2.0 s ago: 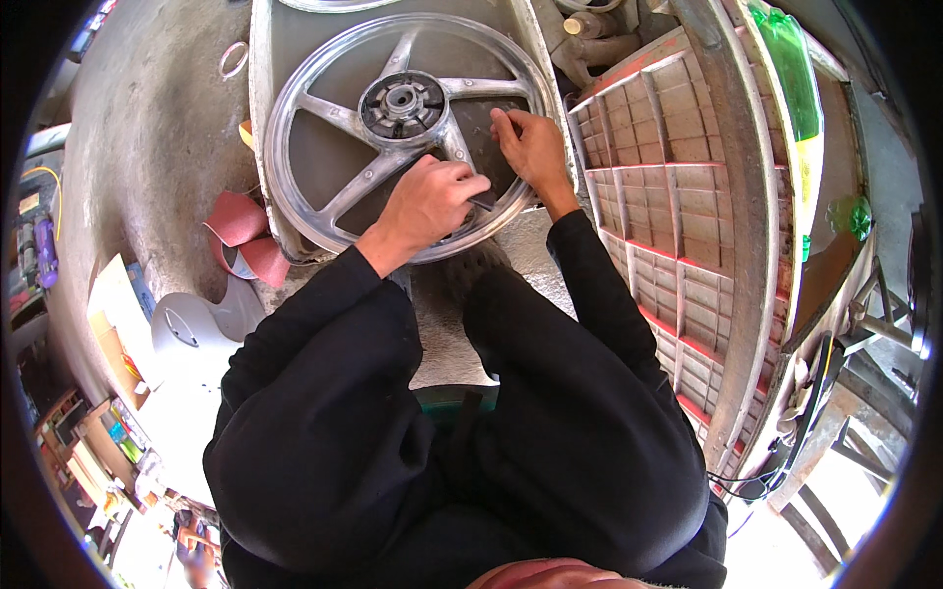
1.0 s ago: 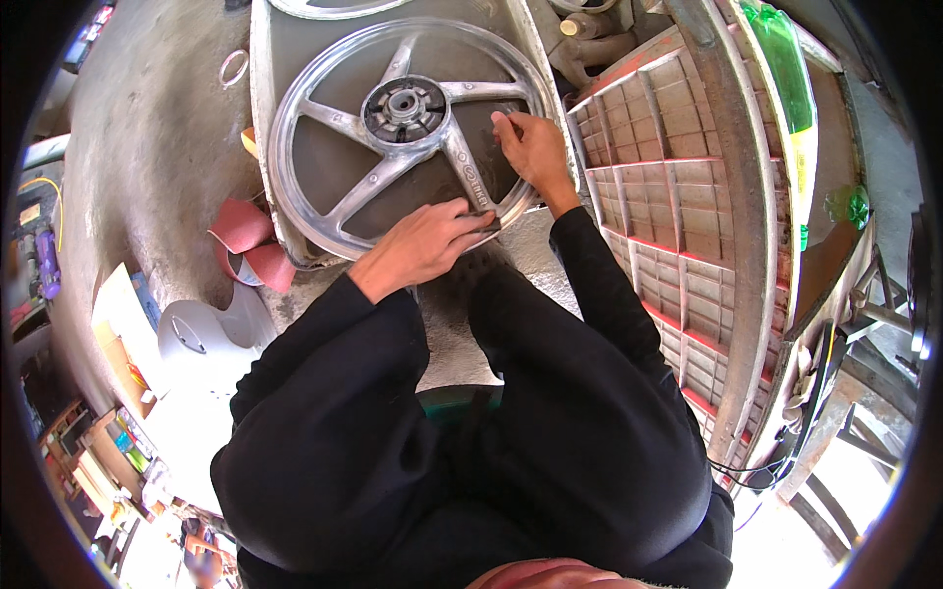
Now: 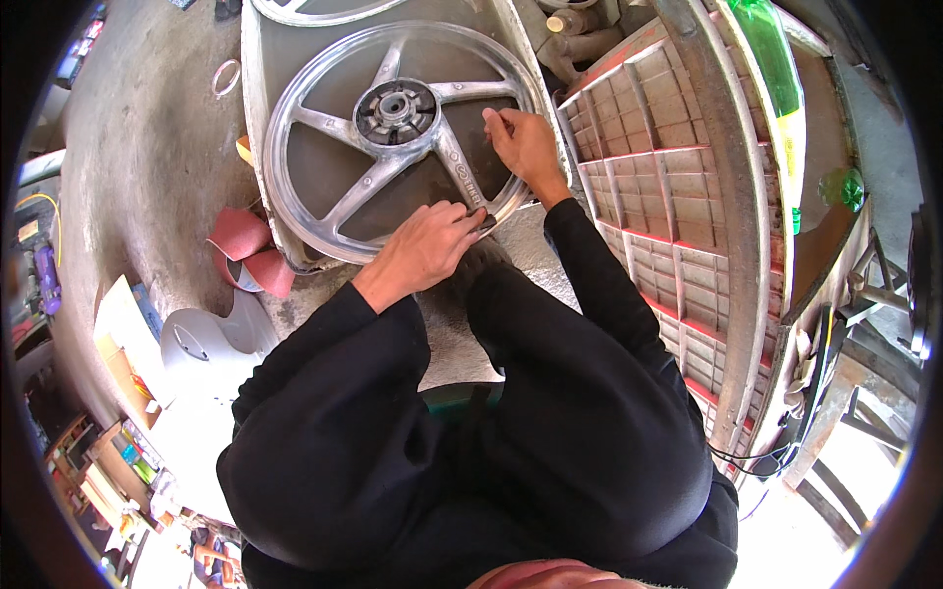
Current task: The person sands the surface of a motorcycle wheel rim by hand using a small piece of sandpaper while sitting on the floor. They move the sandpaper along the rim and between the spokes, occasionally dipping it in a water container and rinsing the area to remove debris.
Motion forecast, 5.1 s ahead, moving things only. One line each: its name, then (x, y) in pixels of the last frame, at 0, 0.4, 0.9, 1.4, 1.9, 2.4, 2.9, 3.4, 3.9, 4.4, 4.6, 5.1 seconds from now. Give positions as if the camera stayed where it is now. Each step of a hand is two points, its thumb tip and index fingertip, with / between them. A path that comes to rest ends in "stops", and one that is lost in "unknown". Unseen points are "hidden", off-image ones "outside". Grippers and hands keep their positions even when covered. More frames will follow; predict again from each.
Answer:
small dark piece of sandpaper: (483, 221) (481, 222) (485, 220) (482, 225) (476, 224) (491, 204) (485, 211) (460, 167) (480, 209) (454, 170) (475, 183) (477, 209)
left hand: (472, 238)/(482, 215) (470, 241)/(477, 217) (473, 236)/(484, 214) (466, 239)/(477, 221) (467, 237)/(477, 218) (483, 217)/(491, 196) (476, 226)/(490, 204) (457, 181)/(463, 168) (459, 216)/(483, 200) (442, 184)/(461, 164) (447, 193)/(470, 176) (449, 211)/(475, 195)

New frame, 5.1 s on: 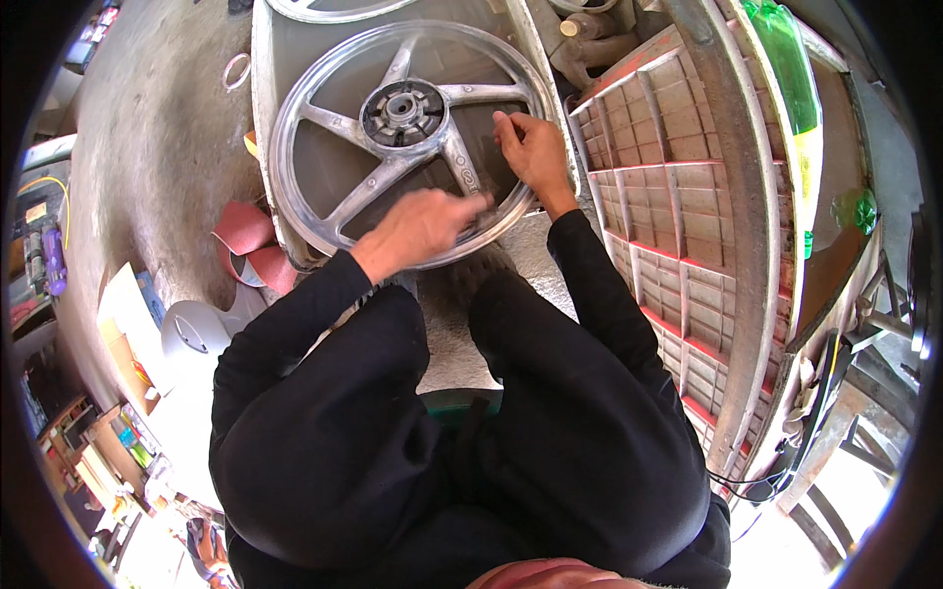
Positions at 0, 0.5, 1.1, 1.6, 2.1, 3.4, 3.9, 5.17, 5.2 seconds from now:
small dark piece of sandpaper: (483, 214) (464, 175) (463, 168) (485, 191) (488, 202) (462, 167) (488, 204) (439, 168) (438, 166)
left hand: (454, 214)/(481, 199) (448, 193)/(472, 177) (442, 187)/(465, 163) (456, 208)/(482, 185) (471, 225)/(502, 207) (452, 179)/(472, 156) (465, 216)/(490, 196) (444, 169)/(438, 161) (444, 170)/(439, 162)

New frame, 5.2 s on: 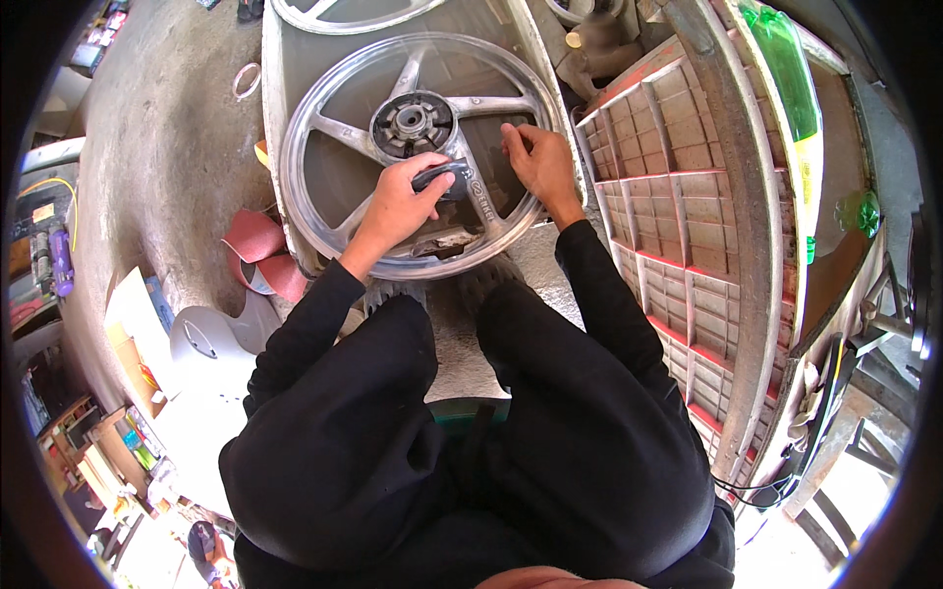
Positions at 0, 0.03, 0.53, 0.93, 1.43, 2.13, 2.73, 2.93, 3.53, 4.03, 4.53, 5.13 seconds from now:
small dark piece of sandpaper: (446, 180) (446, 178) (456, 175) (474, 206) (468, 192) (471, 207) (453, 169) (460, 177) (455, 176) (459, 164) (465, 177) (454, 163)
left hand: (451, 181)/(446, 173) (452, 182)/(446, 174) (453, 188)/(461, 169) (450, 228)/(479, 194) (454, 220)/(478, 188) (456, 213)/(479, 190) (441, 197)/(460, 169) (442, 208)/(463, 171) (449, 212)/(452, 171) (451, 199)/(458, 158) (453, 212)/(463, 173) (451, 202)/(457, 163)

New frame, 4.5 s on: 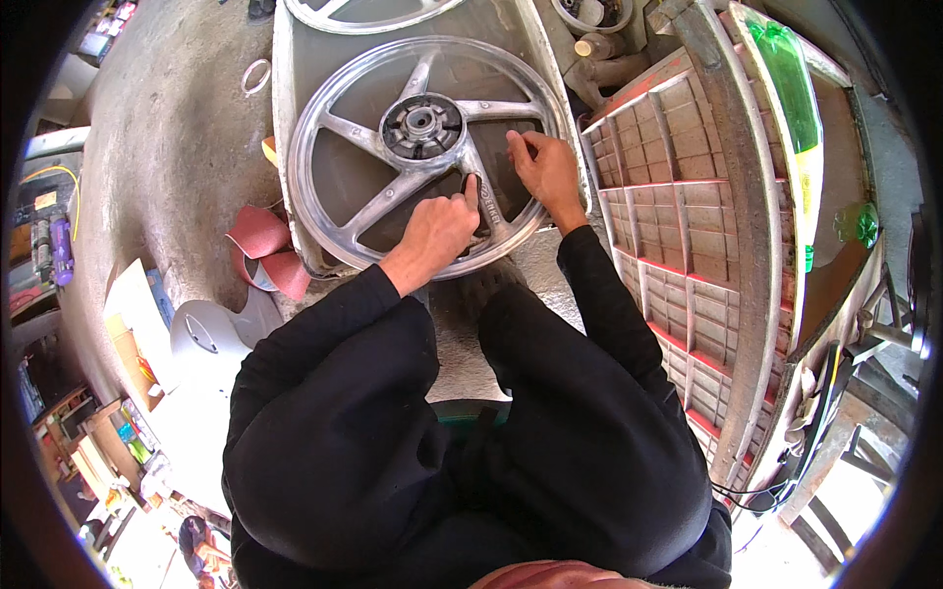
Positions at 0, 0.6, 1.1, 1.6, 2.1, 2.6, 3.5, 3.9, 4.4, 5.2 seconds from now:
small dark piece of sandpaper: (471, 181) (461, 167) (453, 167) (479, 202) (470, 183) (457, 182) (485, 225) (477, 223) (484, 237) (481, 234)
left hand: (458, 216)/(469, 177) (457, 205)/(464, 167) (450, 203)/(455, 166) (463, 231)/(471, 191) (462, 218)/(468, 177) (459, 219)/(456, 178) (478, 236)/(481, 220) stops

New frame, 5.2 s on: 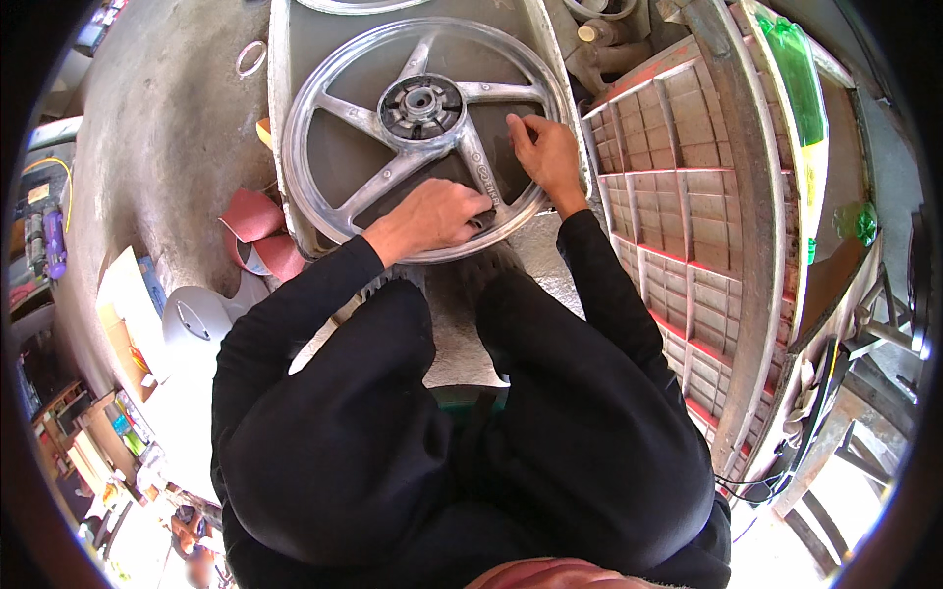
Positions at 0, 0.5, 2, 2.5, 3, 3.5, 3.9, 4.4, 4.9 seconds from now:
small dark piece of sandpaper: (482, 218) (469, 195) (475, 178) (481, 181) (485, 191) (470, 181) (487, 208) (443, 162) (452, 45)
left hand: (472, 219)/(479, 200) (458, 205)/(458, 193) (468, 191)/(465, 181) (468, 184)/(468, 173) (467, 190)/(468, 187) (461, 189)/(458, 181) (478, 205)/(473, 198) (448, 165)/(446, 153) (436, 39)/(469, 29)

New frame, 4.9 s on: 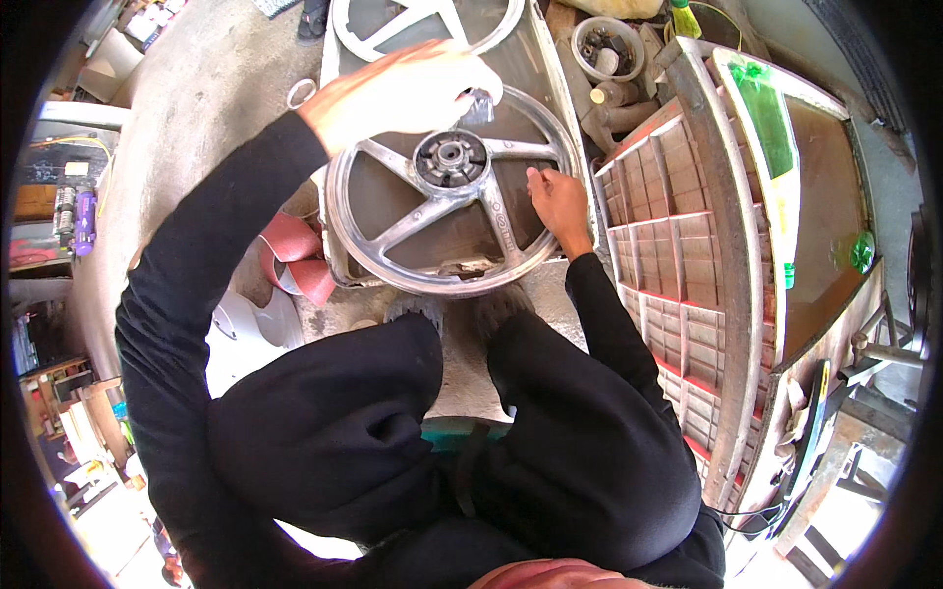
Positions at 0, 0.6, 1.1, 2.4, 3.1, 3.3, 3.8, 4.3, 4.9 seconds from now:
small dark piece of sandpaper: (477, 106) (505, 146) (500, 218) (504, 226) (483, 209) (500, 225) (505, 223) (486, 204) (504, 225)
left hand: (465, 100)/(492, 92) (496, 146)/(494, 130) (512, 235)/(508, 220) (514, 256)/(501, 224) (494, 226)/(479, 206) (507, 249)/(493, 225) (511, 237)/(498, 219) (499, 223)/(489, 209) (508, 246)/(499, 227)

